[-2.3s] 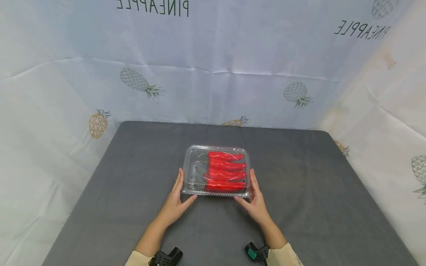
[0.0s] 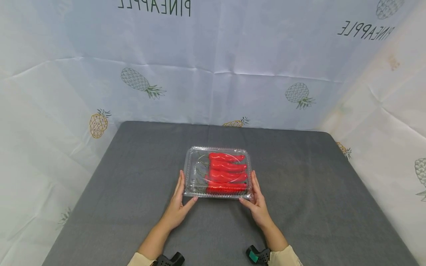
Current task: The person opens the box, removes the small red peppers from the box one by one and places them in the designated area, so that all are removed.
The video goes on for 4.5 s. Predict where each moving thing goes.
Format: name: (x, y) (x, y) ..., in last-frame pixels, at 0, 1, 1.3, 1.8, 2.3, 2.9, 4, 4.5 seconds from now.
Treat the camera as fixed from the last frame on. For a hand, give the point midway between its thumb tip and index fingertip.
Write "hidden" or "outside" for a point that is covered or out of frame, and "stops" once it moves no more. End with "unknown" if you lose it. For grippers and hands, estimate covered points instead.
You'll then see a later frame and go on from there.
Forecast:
clear plastic clamshell box: (218, 172) (218, 173) (218, 173) (218, 173) (218, 172) (218, 172) (219, 163) (218, 166)
left hand: (188, 187) (185, 188) (184, 189) (185, 189) (185, 188) (185, 188) (190, 147) (192, 147)
right hand: (246, 187) (250, 188) (250, 189) (250, 188) (250, 188) (251, 187) (248, 148) (246, 148)

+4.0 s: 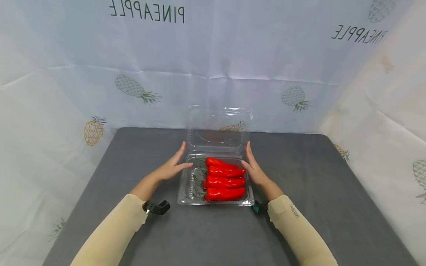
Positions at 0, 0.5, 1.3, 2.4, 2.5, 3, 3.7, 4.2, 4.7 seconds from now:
left hand: (186, 153) (188, 153) (180, 162) (183, 182) stops
right hand: (245, 152) (243, 152) (239, 154) (227, 166) (227, 166) (224, 168) stops

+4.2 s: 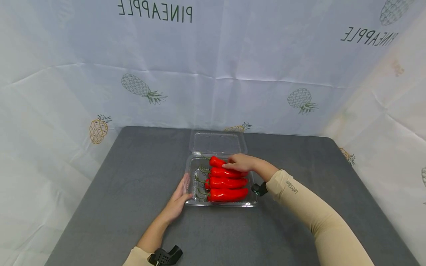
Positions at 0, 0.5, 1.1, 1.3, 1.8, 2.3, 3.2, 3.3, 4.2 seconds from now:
red chili pepper: (221, 163) (221, 164) (222, 164) (222, 164) (223, 163) (224, 164) (241, 152) (243, 151) (257, 142)
right hand: (227, 170) (227, 168) (226, 170) (226, 170) (226, 166) (225, 163) (245, 152) (247, 151) (261, 140)

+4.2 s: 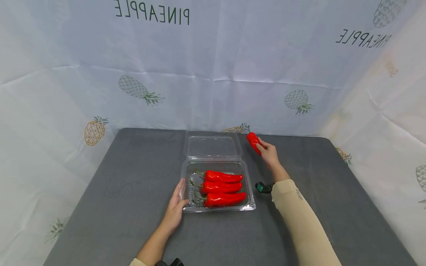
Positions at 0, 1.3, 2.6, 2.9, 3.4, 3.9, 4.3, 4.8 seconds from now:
right hand: (259, 141) (252, 146) (263, 142) (260, 140) (246, 144) (227, 164) (221, 175) (219, 180)

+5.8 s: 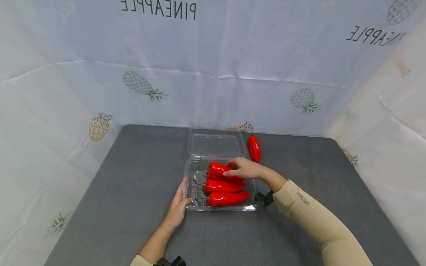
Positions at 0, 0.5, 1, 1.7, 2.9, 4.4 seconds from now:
red chili pepper: (224, 171) (229, 164) (243, 155) (265, 145) (270, 147) (269, 150)
right hand: (224, 174) (226, 164) (243, 152) (266, 141) (273, 144) (272, 145)

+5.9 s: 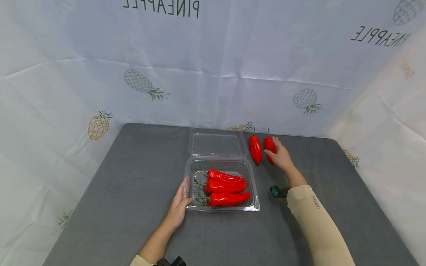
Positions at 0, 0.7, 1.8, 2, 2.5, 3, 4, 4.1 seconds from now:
right hand: (271, 144) (249, 159) (224, 176) (221, 181) (221, 188) (220, 189) (225, 177) (226, 174)

